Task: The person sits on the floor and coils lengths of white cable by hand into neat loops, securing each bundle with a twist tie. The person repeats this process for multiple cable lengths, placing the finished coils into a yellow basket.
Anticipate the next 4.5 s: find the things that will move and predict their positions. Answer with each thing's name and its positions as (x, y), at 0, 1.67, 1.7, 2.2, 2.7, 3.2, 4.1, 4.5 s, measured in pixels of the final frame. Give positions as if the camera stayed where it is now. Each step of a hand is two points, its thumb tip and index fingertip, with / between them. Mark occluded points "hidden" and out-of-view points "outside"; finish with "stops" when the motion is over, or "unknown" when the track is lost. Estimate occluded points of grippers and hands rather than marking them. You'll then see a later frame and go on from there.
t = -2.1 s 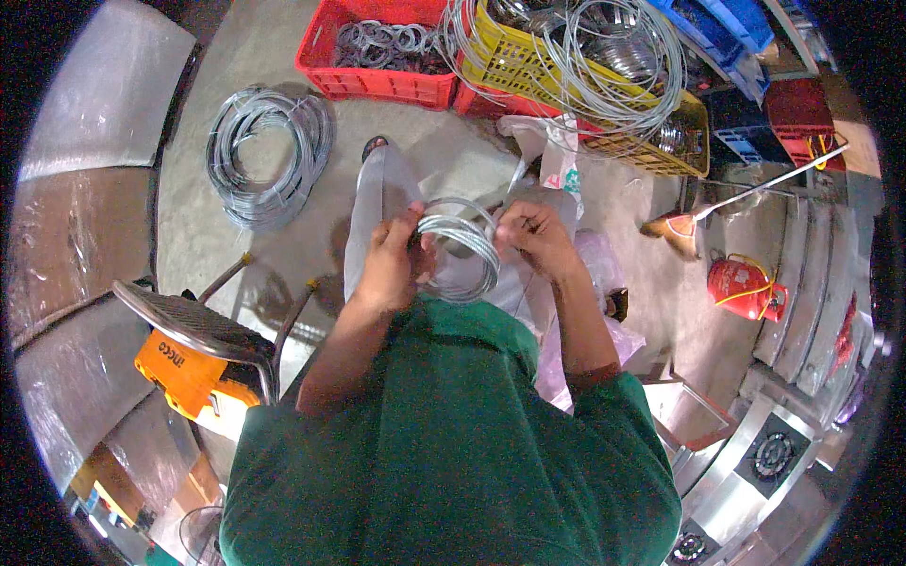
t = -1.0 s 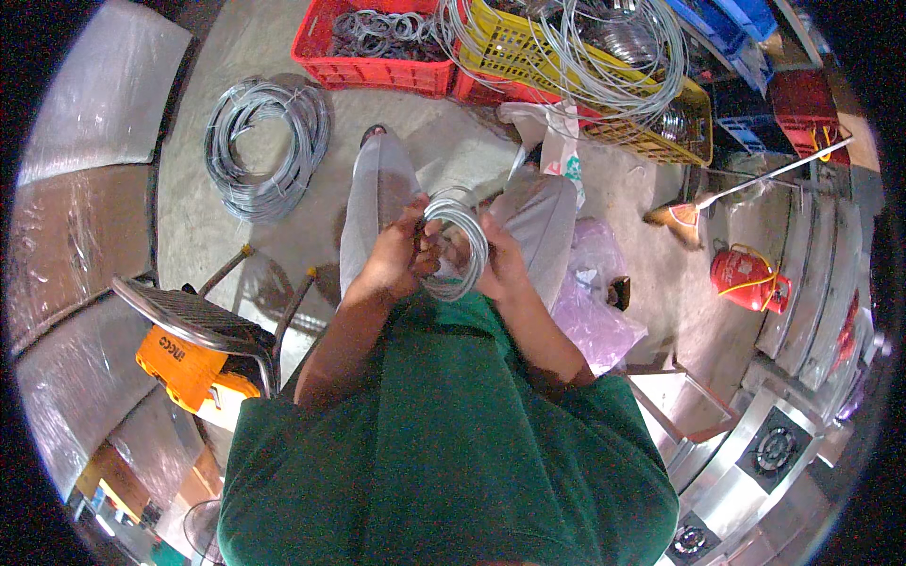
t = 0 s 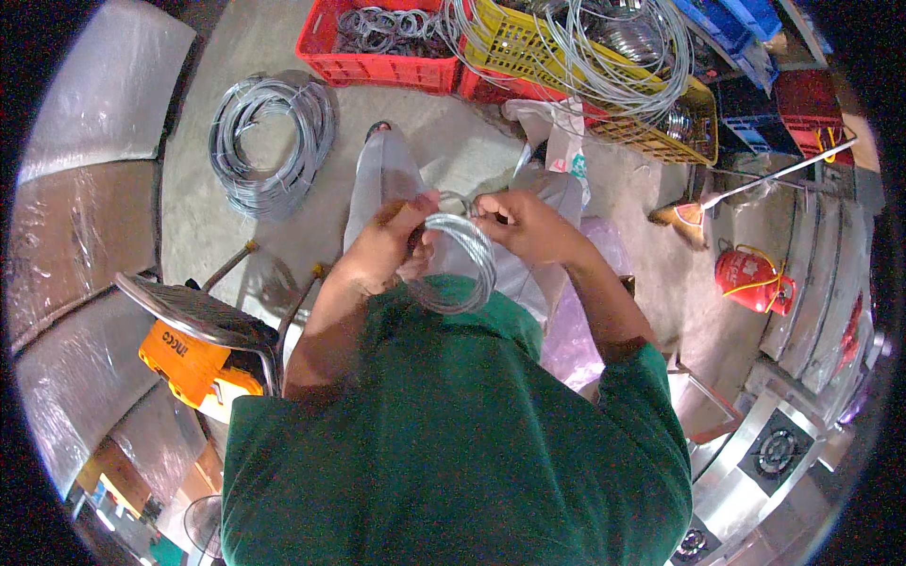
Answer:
small coil of grey-white cable: (453, 263) (447, 275) (445, 266) (454, 300) (463, 304) (466, 304) (468, 292) (469, 293)
left hand: (429, 191)/(427, 234) (405, 248)/(431, 262) (406, 247)/(432, 261) (453, 269)/(471, 243) (466, 296)/(451, 275) (465, 294)/(456, 276) (452, 267)/(453, 253) (456, 266)/(455, 251)
right hand: (473, 231)/(469, 228) (489, 264)/(486, 237) (488, 263)/(486, 235) (480, 285)/(472, 257) (500, 310)/(489, 276) (480, 294)/(484, 274) (485, 276)/(490, 257) (495, 287)/(493, 265)

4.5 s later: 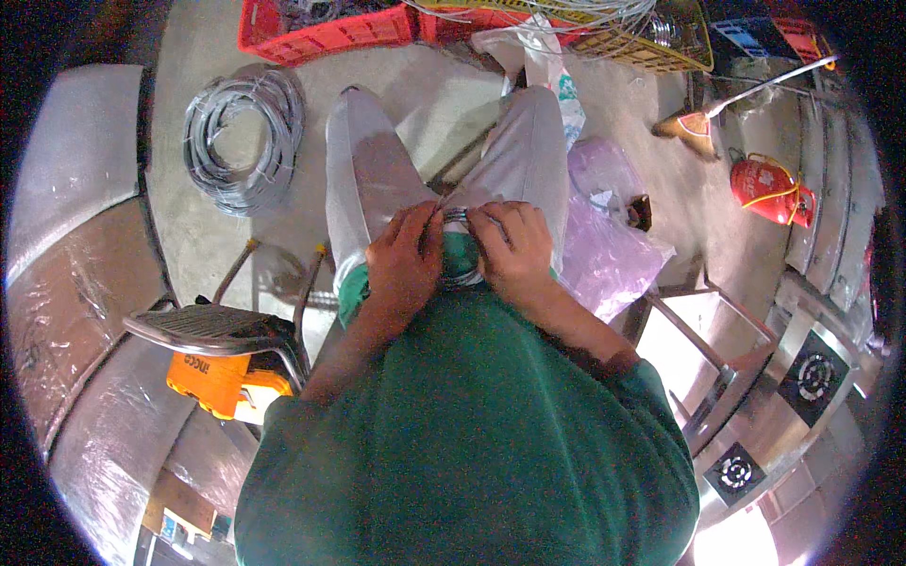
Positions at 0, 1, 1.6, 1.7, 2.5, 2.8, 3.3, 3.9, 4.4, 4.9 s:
left hand: (437, 221)/(433, 204) (441, 222)/(446, 199) (444, 209)/(452, 189) (445, 209)/(455, 195) (438, 224)/(450, 213) (433, 228)/(443, 221) (442, 230)/(449, 219) (438, 243)/(448, 223) (434, 243)/(443, 232) (439, 238)/(449, 230)
right hand: (486, 234)/(477, 211) (477, 231)/(467, 207) (476, 215)/(476, 209) (475, 214)/(477, 211) (473, 237)/(468, 215) (467, 240)/(455, 219) (477, 220)/(466, 205) (479, 237)/(478, 228) (476, 241)/(471, 232) (475, 242)/(475, 235)

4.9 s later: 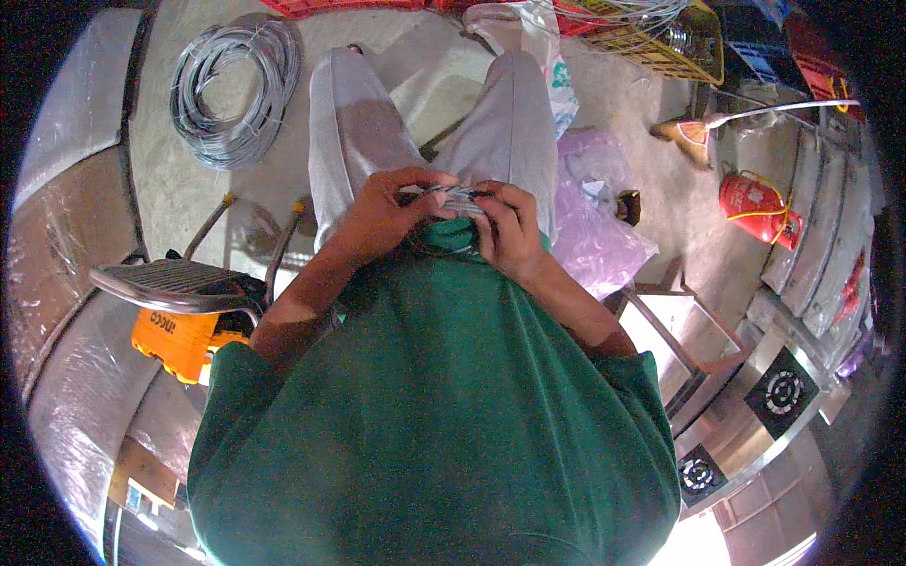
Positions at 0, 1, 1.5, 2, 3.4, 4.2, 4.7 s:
small coil of grey-white cable: (449, 219) (454, 222) (457, 221) (457, 220) (473, 179) (479, 169) (481, 186)
left hand: (440, 199)/(450, 192) (443, 204)/(441, 187) (447, 203)/(440, 188) (450, 202)/(441, 183) (414, 167)/(417, 153) (446, 177)/(436, 170) (460, 180)/(455, 172)
right hand: (477, 208)/(479, 200) (465, 203)/(460, 184) (459, 200)/(451, 181) (465, 199)/(456, 186) (474, 158)/(476, 144) (487, 135)/(493, 134) (494, 163)/(490, 146)

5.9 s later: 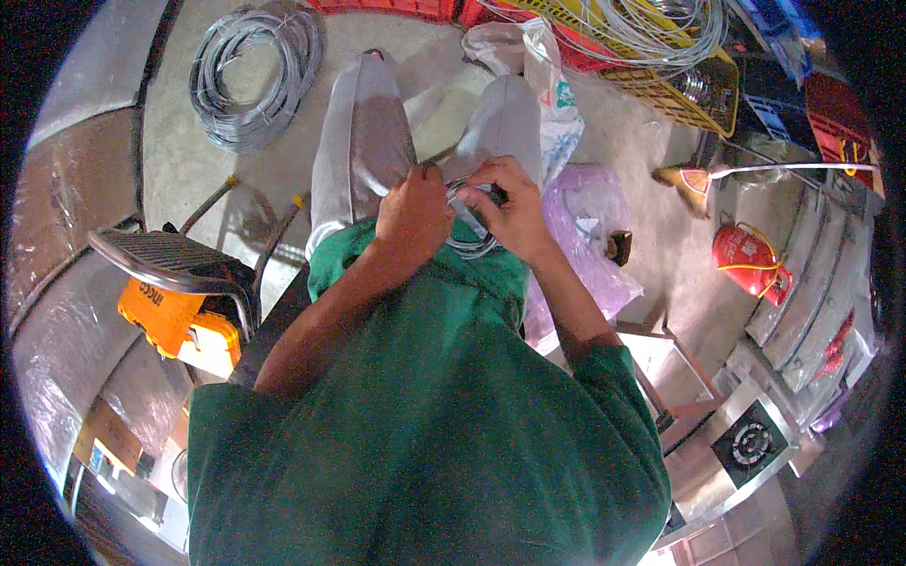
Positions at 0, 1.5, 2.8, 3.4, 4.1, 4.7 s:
small coil of grey-white cable: (471, 221) (447, 204) (444, 208) (444, 217) (454, 213) (460, 163)
left hand: (442, 206)/(430, 183) (438, 187)/(424, 171) (439, 195)/(433, 182) (431, 197)/(429, 185) (434, 202)/(440, 178) (426, 127)/(449, 119)
right hand: (464, 195)/(472, 182) (452, 193)/(460, 178) (443, 193)/(456, 183) (449, 191)/(455, 181) (459, 186)/(459, 173) (492, 141)/(480, 141)

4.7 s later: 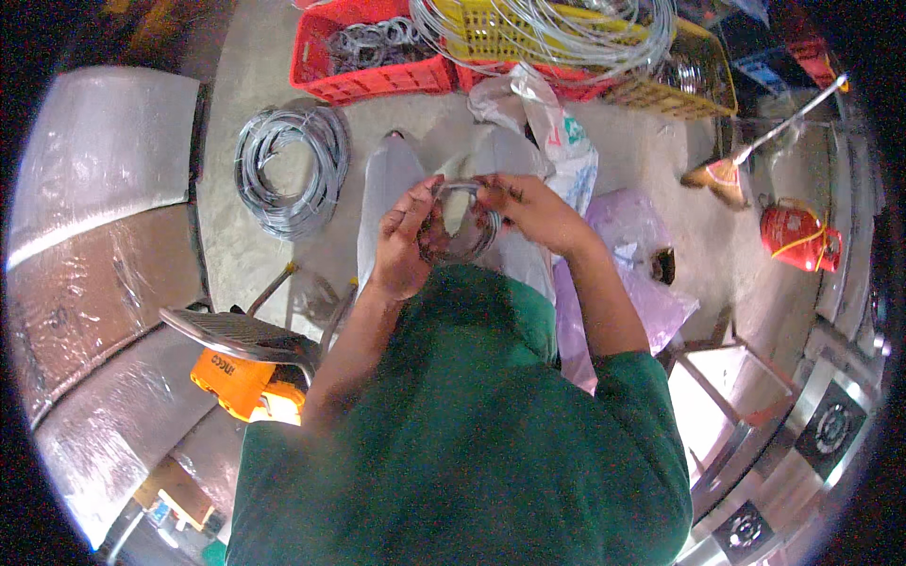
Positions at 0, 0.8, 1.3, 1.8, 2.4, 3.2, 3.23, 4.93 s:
long length of grey-white cable: hidden hidden hidden hidden hidden (668, 5) (670, 1) (675, 311)
left hand: (423, 199)/(444, 186) (385, 231)/(383, 230) (388, 221)/(382, 220) (385, 219)/(379, 225) (393, 215)/(387, 215) (381, 218)/(376, 222) (381, 219)/(376, 222) (372, 245)/(382, 234)
right hand: (479, 197)/(475, 199) (413, 150)/(414, 156) outside outside outside outside outside unknown

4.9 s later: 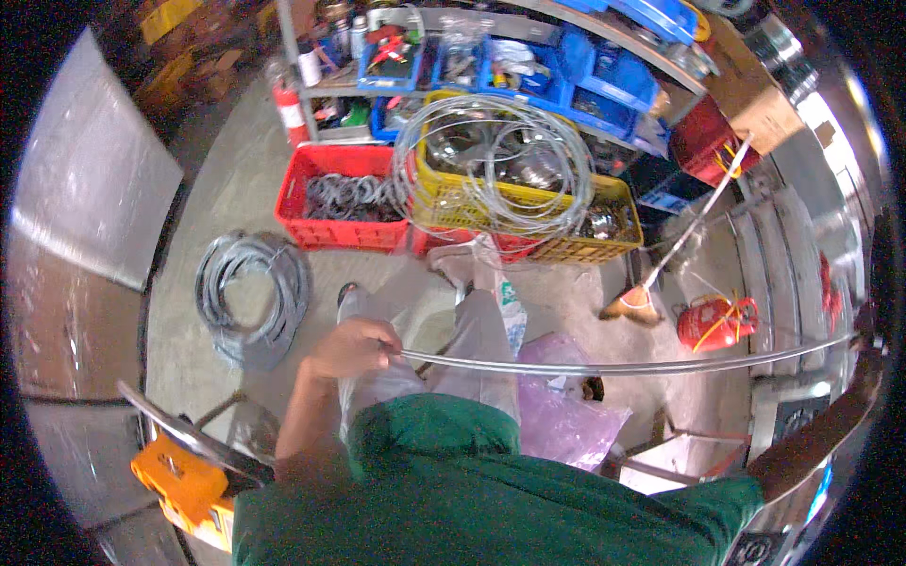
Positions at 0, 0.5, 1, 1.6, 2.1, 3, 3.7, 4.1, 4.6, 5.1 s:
long length of grey-white cable: (609, 369) (493, 369) (438, 373) (390, 350) (405, 332) (397, 334) (411, 347) (332, 235) (350, 279) (340, 263)
left hand: (399, 354)/(401, 349) (452, 384)/(441, 377) (477, 440)/(482, 430) (347, 284)/(373, 272) (396, 309)/(404, 282) (389, 319)/(393, 304) (413, 365)/(422, 361) (275, 286)/(296, 313) (383, 309)/(381, 313) (265, 279)/(286, 328)

